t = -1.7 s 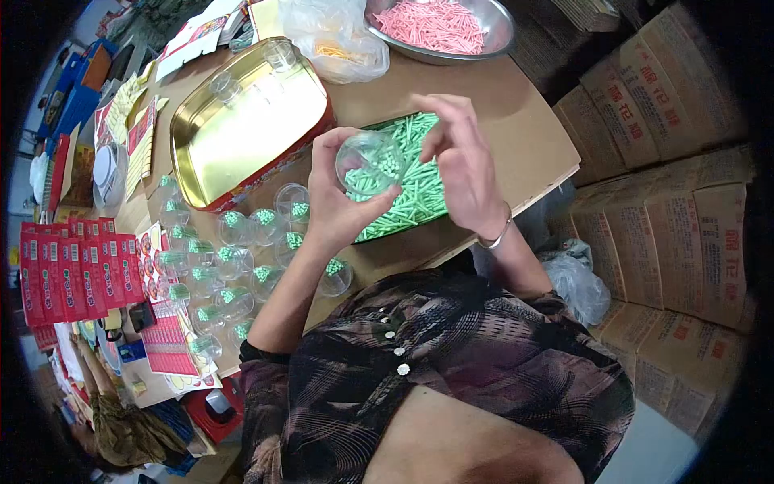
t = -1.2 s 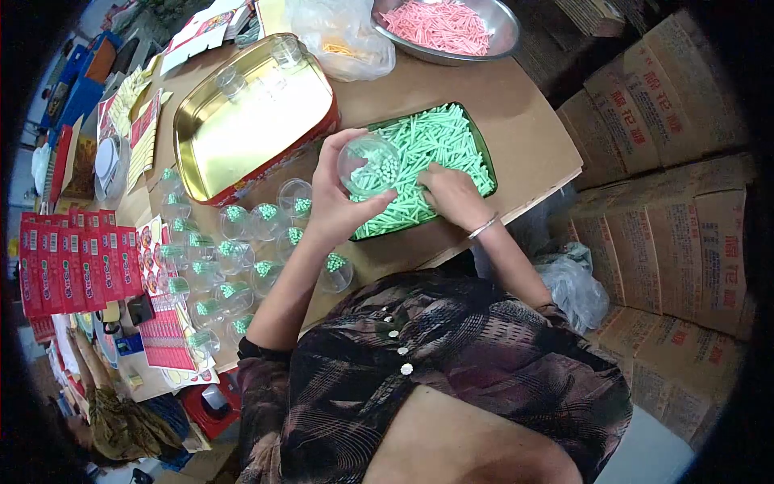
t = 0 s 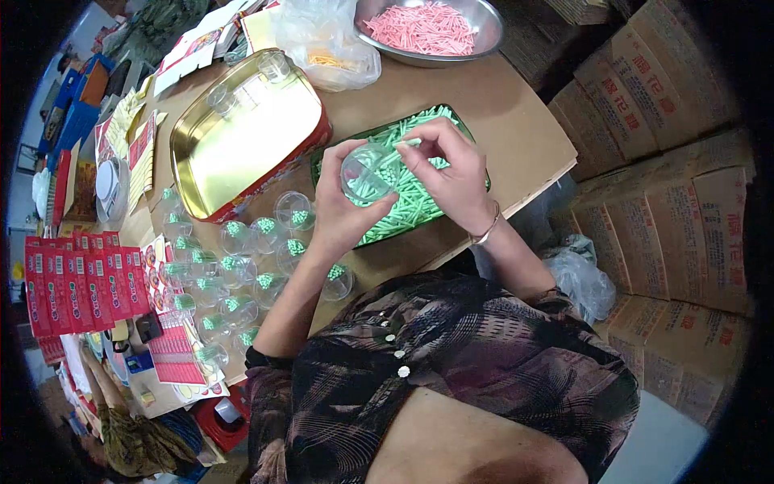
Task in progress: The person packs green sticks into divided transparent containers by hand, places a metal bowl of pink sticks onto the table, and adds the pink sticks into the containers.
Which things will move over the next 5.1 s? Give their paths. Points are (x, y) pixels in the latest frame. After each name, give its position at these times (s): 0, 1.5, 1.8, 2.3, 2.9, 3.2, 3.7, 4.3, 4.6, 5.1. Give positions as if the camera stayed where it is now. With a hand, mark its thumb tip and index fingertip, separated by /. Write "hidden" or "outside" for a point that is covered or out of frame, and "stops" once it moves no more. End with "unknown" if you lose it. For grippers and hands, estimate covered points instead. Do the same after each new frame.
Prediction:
clear divided container: (369, 174) (338, 188) (151, 218) (158, 222) stops
bunch of green sticks: hidden hidden hidden hidden hidden hidden hidden (381, 172) (379, 191) (392, 170)
left hand: (387, 198)/(364, 145) (357, 213)/(322, 164) (164, 210)/(140, 217) (161, 219)/(145, 224) (367, 210)/(367, 196) (381, 220)/(383, 197) (379, 206)/(371, 189) (395, 187)/(388, 186) (395, 188)/(392, 188) (402, 192)/(403, 175)
right hand: (403, 152)/(405, 143) (431, 148)/(423, 139) (428, 155)/(421, 147) (435, 159)/(429, 152) (468, 154)/(464, 145) (458, 163)/(455, 151) (437, 168)/(435, 157) (395, 174)/(384, 155) (393, 194)/(391, 146) (406, 163)/(403, 130)

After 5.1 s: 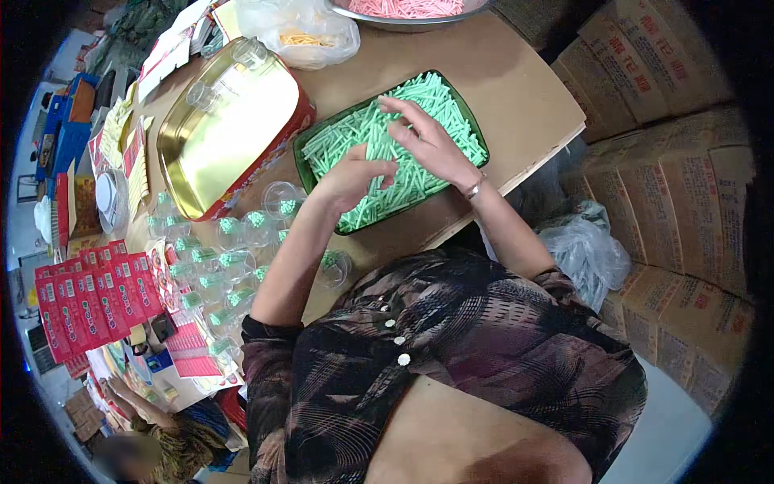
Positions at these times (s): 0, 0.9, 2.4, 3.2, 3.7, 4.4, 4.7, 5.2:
clear divided container: (232, 85) (232, 85) (232, 85) (243, 120) (232, 134) (345, 177) (339, 175) (335, 178)
bunch of green sticks: (379, 148) (392, 125) (497, 86) (494, 98) (492, 108) (377, 126) (382, 137) (383, 147)
left hand: (390, 171)/(392, 152) (392, 140)/(382, 130) (249, 101)/(229, 94) (237, 113)/(234, 117) (200, 145)/(228, 112) (326, 187)/(330, 144) (323, 188)/(320, 141) (323, 195)/(317, 145)
right hand: (389, 141)/(383, 106) (374, 124)/(382, 131) (485, 77)/(495, 84) (485, 91)/(495, 97) (483, 101)/(494, 108) (355, 107)/(371, 119) (355, 125)/(372, 130) (360, 141)/(379, 146)

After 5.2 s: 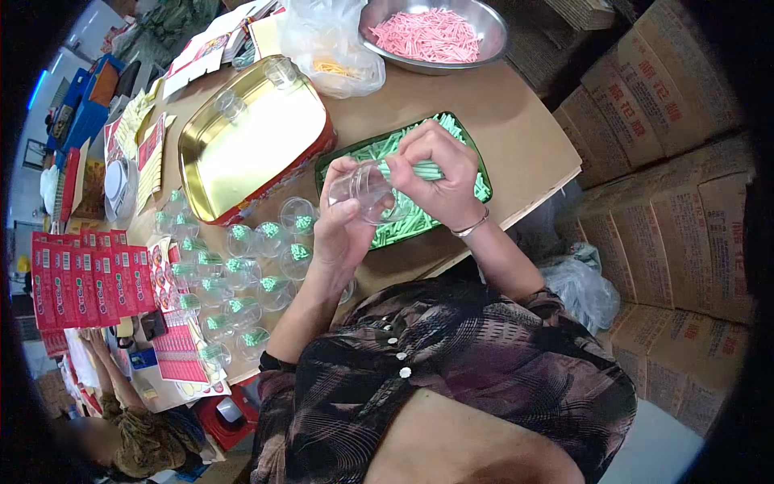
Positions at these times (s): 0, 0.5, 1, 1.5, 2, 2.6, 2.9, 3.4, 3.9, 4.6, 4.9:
clear divided container: (363, 194) (355, 193) (353, 187) (339, 199) (345, 201) (333, 273) (369, 278) stops
bunch of green sticks: (411, 171) (394, 169) (364, 165) (349, 182) (353, 184) (330, 259) (369, 265) stops
left hand: (353, 207)/(350, 163) (355, 206)/(344, 163) (326, 190)/(336, 157) (299, 202)/(340, 163) (305, 197)/(338, 167) (353, 294)/(334, 237) (370, 300)/(371, 255) (361, 285)/(376, 238) (422, 209)/(389, 188) (396, 207)/(392, 200) (400, 202)/(397, 183)
right hand: (392, 163)/(408, 169) (379, 160)/(394, 164) (402, 144)/(400, 138) (413, 155)/(410, 133) (371, 236)/(362, 170) (363, 277)/(337, 243) (395, 225)/(382, 201) (455, 174)/(451, 164) (456, 161)/(455, 148) (409, 166)/(399, 166) (389, 178)/(390, 185)

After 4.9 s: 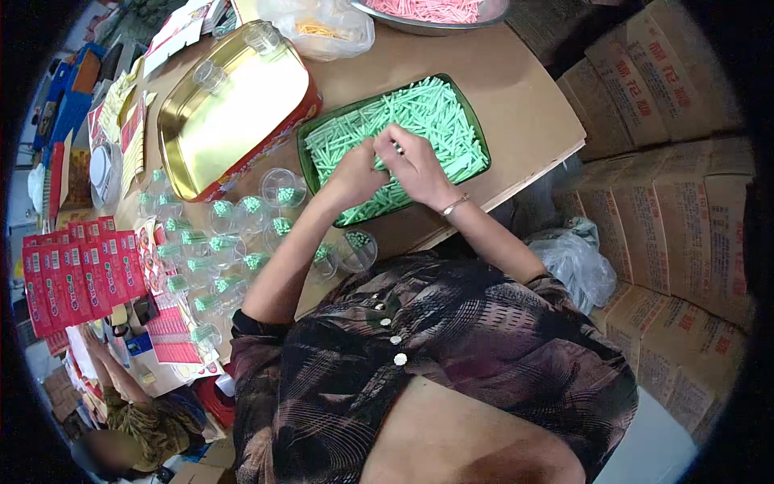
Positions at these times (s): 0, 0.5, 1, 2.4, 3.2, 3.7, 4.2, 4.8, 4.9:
clear divided container: (210, 76) (210, 76) (210, 76) (207, 77) (345, 149) (363, 156) (423, 117) (504, 111) (503, 113)
bunch of green sticks: (389, 152) (387, 153) (396, 135) (497, 122) (391, 120) (378, 134) (441, 114) (514, 111) (516, 110)
left hand: (390, 171)/(386, 150) (386, 175)/(363, 114) (368, 125)/(373, 130) (212, 74)/(202, 78) (294, 129)/(325, 120) (318, 127)/(351, 126) (373, 143)/(387, 147) (356, 184)/(358, 172) (359, 173)/(357, 165)
right hand: (377, 146)/(378, 153) (365, 153)/(367, 156) (383, 125)/(384, 136) (485, 117)/(495, 119) (356, 108)/(377, 112) (362, 134)/(365, 86) (410, 153)/(433, 81) (497, 109)/(511, 88) (476, 115)/(481, 95)

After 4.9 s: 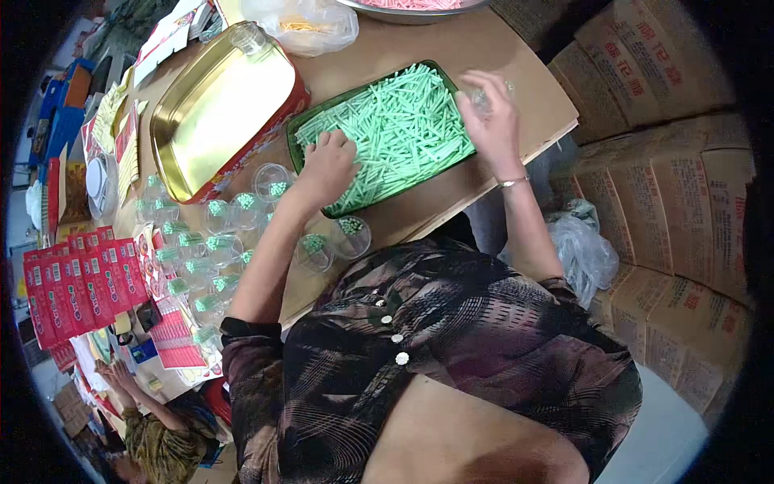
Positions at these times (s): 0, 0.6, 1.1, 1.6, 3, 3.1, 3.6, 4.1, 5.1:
clear divided container: (490, 97) (490, 97) (490, 97) (490, 97) (442, 58) (408, 64) (315, 123) (279, 130) (284, 134)
bunch of green sticks: (505, 90) (505, 90) (505, 90) (505, 90) (458, 52) (426, 56) (322, 106) (278, 113) (294, 126)
small bunch of green sticks: hidden (375, 144) (384, 131) hidden hidden hidden (365, 85) (292, 123) (299, 127)
left hand: (350, 163)/(347, 156) (378, 157)/(375, 159) (354, 119)/(362, 121) (368, 91)/(369, 112) (461, 81)/(438, 28) (433, 85)/(398, 33) (355, 129)/(287, 91) (317, 128)/(237, 105) (321, 141)/(254, 110)
right hand: (462, 97)/(466, 77) (379, 124)/(370, 121) (386, 128)/(389, 130) (381, 106)/(383, 105) (519, 133)/(521, 129) (517, 131)/(518, 126) (355, 100)/(359, 88) (296, 123)/(284, 118) (283, 158)/(269, 86)

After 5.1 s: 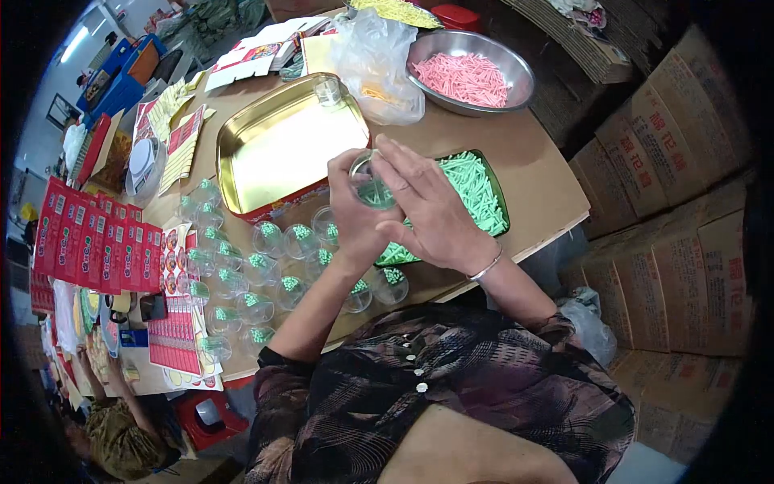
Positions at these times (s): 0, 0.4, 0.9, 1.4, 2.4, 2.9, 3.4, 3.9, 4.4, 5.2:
clear divided container: (377, 180) (385, 192) (393, 189) (405, 193) (406, 193) (505, 168) (523, 191) stops
bunch of green sticks: (393, 176) (395, 181) (405, 180) (418, 185) (418, 182) (516, 166) (534, 186) stops
small bunch of green sticks: (402, 177) (399, 179) (408, 179) (420, 185) (420, 180) (518, 166) (536, 187) stops
left hand: (406, 194)/(364, 153) (412, 205)/(378, 159) (415, 204)/(389, 163) (423, 206)/(399, 165) (427, 207)/(400, 164) (423, 210)/(403, 160) (404, 239)/(391, 217) (407, 226)/(389, 207) (446, 202)/(423, 188) (427, 225)/(421, 221)
right hand: (398, 193)/(401, 140) (456, 207)/(455, 202) (460, 190)/(458, 186) (440, 180)/(436, 174) (432, 200)/(433, 165) (494, 182)/(517, 142) (502, 197)/(503, 176) (446, 209)/(434, 187) (488, 192)/(484, 182) (431, 187)/(428, 196)

